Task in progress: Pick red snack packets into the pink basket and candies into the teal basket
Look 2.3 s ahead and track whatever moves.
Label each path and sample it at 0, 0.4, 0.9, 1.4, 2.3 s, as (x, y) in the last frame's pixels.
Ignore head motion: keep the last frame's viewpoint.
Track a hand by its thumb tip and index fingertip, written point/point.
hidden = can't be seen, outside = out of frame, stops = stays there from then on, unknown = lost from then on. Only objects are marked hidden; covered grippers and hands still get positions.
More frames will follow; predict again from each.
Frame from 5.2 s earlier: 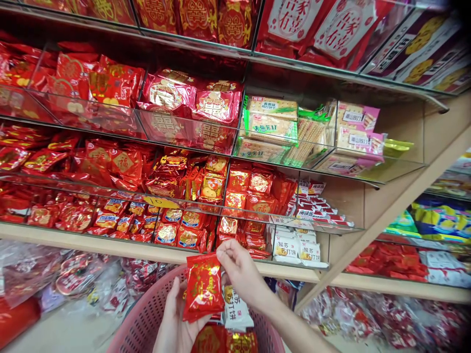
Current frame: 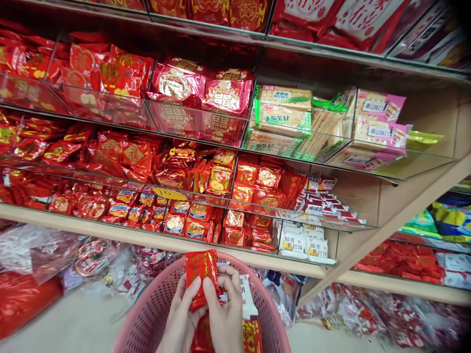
red snack packet: (202, 275) (182, 258) (191, 270) (164, 315) (166, 340)
left hand: (201, 277)/(198, 265) (181, 260)/(180, 247) (188, 274)/(180, 259) (167, 310)/(167, 295) (179, 321)/(178, 323)
right hand: (209, 280)/(205, 289) (212, 254)/(215, 239) (198, 269)/(205, 248) (182, 316)/(191, 288) (270, 315)/(265, 301)

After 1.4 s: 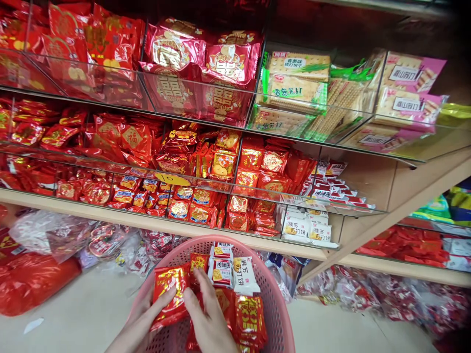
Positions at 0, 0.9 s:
red snack packet: (171, 291) (174, 312)
left hand: (174, 287)/(173, 274) (186, 297)/(185, 298)
right hand: (188, 293)/(196, 268) (272, 292)/(267, 280)

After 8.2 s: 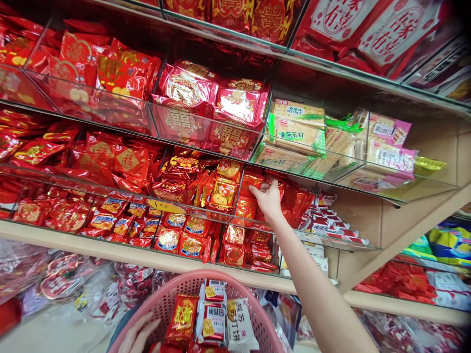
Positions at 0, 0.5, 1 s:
red snack packet: (266, 187) (265, 184) (236, 279)
right hand: (250, 185)/(262, 179) (264, 188)/(271, 185) (242, 281)/(241, 265)

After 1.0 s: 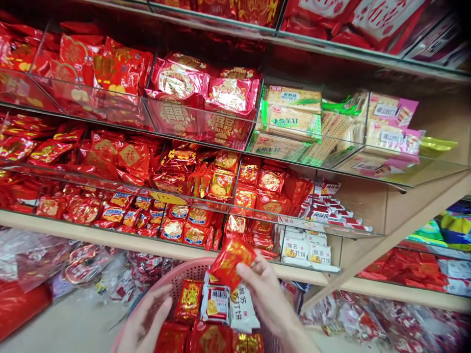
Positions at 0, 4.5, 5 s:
red snack packet: hidden (253, 176) (256, 187)
right hand: (237, 264)/(238, 250) (254, 167)/(256, 169) (261, 179)/(264, 182)

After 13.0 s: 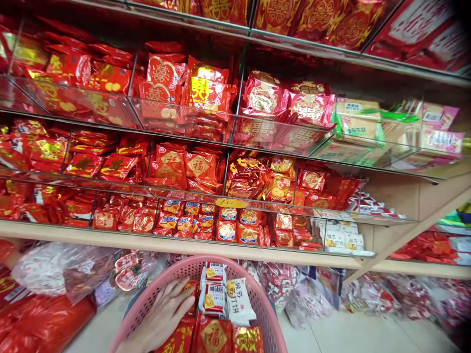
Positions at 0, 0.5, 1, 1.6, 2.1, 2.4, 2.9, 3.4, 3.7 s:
pink plastic basket: (200, 314) (218, 303) (224, 289) stops
left hand: (192, 301)/(196, 288) (196, 299)/(196, 285) (195, 299)/(197, 288) (166, 316)/(179, 296) (178, 274)/(186, 265) (214, 223)/(216, 214) (248, 178)/(257, 161) (245, 173)/(255, 159) (245, 167)/(253, 154)

